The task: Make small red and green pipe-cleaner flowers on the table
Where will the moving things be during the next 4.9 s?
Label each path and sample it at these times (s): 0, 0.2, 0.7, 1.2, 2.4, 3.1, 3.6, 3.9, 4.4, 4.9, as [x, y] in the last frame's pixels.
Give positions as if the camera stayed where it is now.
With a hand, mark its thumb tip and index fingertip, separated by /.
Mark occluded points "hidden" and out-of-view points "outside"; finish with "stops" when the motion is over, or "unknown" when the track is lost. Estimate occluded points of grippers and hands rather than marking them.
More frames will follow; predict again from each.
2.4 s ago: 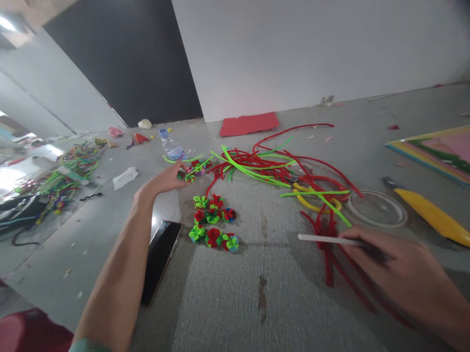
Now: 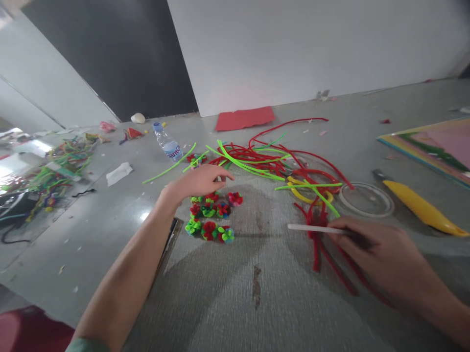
red pipe-cleaner flower: [236, 198] [237, 198] [226, 193] hidden [224, 196] stops
lime and dark green pipe-cleaner flower: hidden hidden hidden hidden hidden [185, 188] [237, 209] stops
left hand: [226, 184]/[234, 184] [233, 192]/[241, 187] [223, 196]/[227, 191] [235, 201]/[250, 194] [225, 190]/[233, 183] [191, 202]/[191, 199] [234, 205]/[232, 208] [218, 175]/[218, 176] [194, 175]/[198, 171] [187, 169]/[190, 162]

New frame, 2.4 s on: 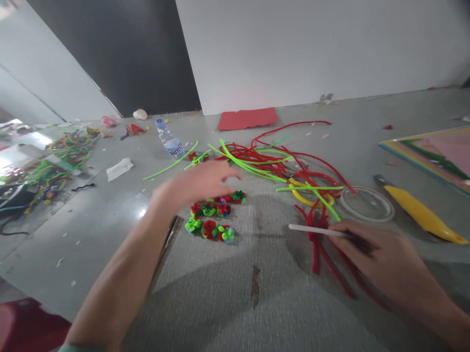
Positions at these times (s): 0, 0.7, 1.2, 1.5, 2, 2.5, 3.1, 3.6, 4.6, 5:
white plastic stick: [319, 231] [318, 230] [319, 229] [319, 228] [318, 227] [317, 228] [319, 221] [314, 223] [312, 221] [310, 220]
lime and dark green pipe-cleaner flower: hidden [187, 186] [238, 208] stops
green pipe-cleaner flower: hidden hidden hidden hidden hidden hidden hidden hidden [198, 170] [216, 162]
left hand: [227, 189]/[235, 183] [192, 200]/[192, 197] [236, 204]/[234, 207] [220, 174]/[221, 175] [196, 173]/[200, 169] [189, 167]/[192, 160] [205, 162]/[201, 154] [205, 159]/[202, 159] [203, 173]/[199, 169] [223, 166]/[220, 163]

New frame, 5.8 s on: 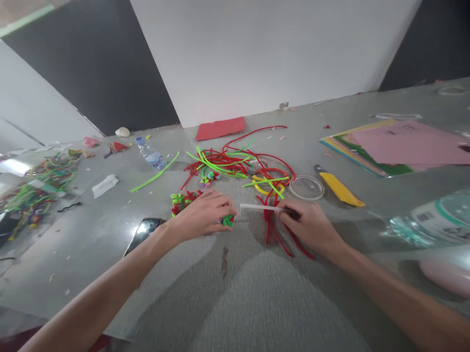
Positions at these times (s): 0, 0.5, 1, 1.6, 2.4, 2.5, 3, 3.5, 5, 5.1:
green pipe-cleaner flower: [228, 221] [213, 222] [214, 223] [214, 223] [214, 223] [214, 223] [214, 223] [213, 222] [213, 220] [212, 216]
red and blue pipe-cleaner flower: [211, 175] [211, 175] [211, 173] [228, 188] [222, 192] stops
lime and pink pipe-cleaner flower: [206, 181] [206, 181] [206, 181] [206, 181] [206, 181] [206, 181] [208, 177] [224, 209] [222, 203] [222, 203]
left hand: [231, 227]/[231, 216] [214, 227]/[219, 216] [209, 177]/[214, 169] [230, 186]/[224, 188] [211, 177]/[211, 181] [207, 174]/[207, 176] [210, 180]/[213, 178] [230, 203]/[231, 196] [217, 225]/[199, 200] [217, 222]/[199, 197]

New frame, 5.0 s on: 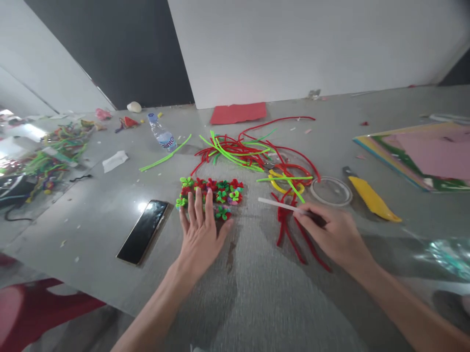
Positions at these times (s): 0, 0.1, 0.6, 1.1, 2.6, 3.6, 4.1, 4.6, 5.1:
red and blue pipe-cleaner flower: [236, 185] [236, 185] [236, 185] [236, 185] [236, 185] [226, 227] [209, 229] [191, 220] [187, 220]
lime and pink pipe-cleaner flower: [235, 197] [235, 197] [235, 197] [235, 197] [236, 195] [205, 218] [189, 229] [174, 217] [169, 220]
left hand: [227, 217]/[210, 189] [226, 215]/[210, 186] [238, 240]/[228, 204] [225, 256]/[214, 217] [255, 233]/[248, 203] [235, 276]/[247, 247] [214, 259]/[210, 230] [194, 239]/[191, 217] [233, 246]/[232, 219]

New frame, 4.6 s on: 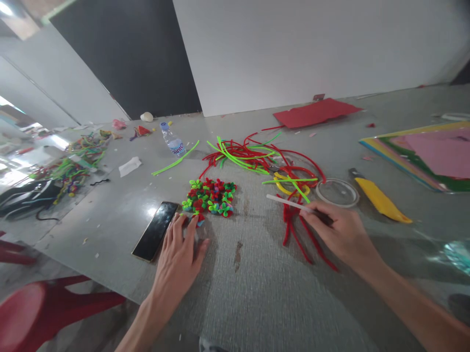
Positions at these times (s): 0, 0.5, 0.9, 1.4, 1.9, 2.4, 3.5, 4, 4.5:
white plastic stick: [287, 202] [287, 203] [286, 202] [286, 204] [286, 203] [312, 182] [331, 178] stops
green pipe-cleaner flower: [225, 208] [227, 209] [212, 218] [209, 221] stops
red pipe cleaner: [287, 228] [287, 228] [287, 228] [287, 228] [287, 228] [287, 228] [289, 235] [287, 236] [282, 240]
left hand: [203, 238]/[200, 218] [240, 246]/[239, 220] [223, 246]/[223, 227] [250, 250]/[247, 226] [265, 218]/[257, 198] [282, 248]/[285, 225] [282, 264]/[283, 254] [279, 252]/[279, 247] [275, 239]/[267, 243]
right hand: [303, 212]/[302, 220] [302, 212]/[303, 221] [302, 212]/[302, 220] [302, 212]/[303, 220] [302, 213]/[303, 221] [321, 199]/[311, 196] [309, 216]/[300, 216] [319, 208]/[311, 204] [298, 231]/[288, 231]

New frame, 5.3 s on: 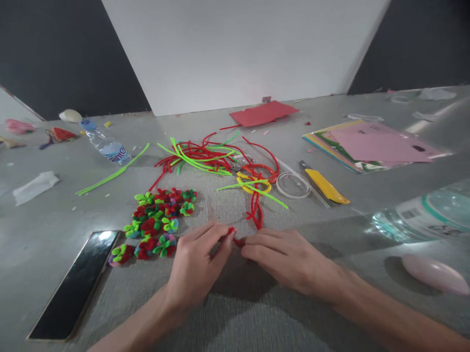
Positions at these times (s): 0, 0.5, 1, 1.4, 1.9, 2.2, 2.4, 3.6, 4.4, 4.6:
white plastic stick: [296, 175] [296, 175] [296, 175] [296, 175] [292, 172] [295, 170] [294, 164] [228, 220] [232, 230] [231, 230]
red pipe cleaner: [237, 242] [238, 247] [242, 246] [251, 258] [251, 253] [247, 248] [245, 241] [233, 228] [239, 242] [238, 242]
left hand: [230, 233]/[237, 241] [230, 235]/[242, 233] [232, 241]/[243, 246] [230, 237]/[240, 240] [230, 235]/[237, 235] [230, 233]/[234, 227] [230, 229]/[232, 224] [222, 214]/[218, 210] [232, 233]/[228, 235] [230, 232]/[229, 237]
right hand: [256, 255]/[244, 260] [258, 255]/[246, 265] [258, 251]/[251, 260] [289, 190]/[289, 187] [289, 190]/[295, 182] [292, 187]/[296, 180] [305, 182]/[297, 175] [270, 238]/[259, 246] [255, 237]/[252, 245] [254, 237]/[254, 246]

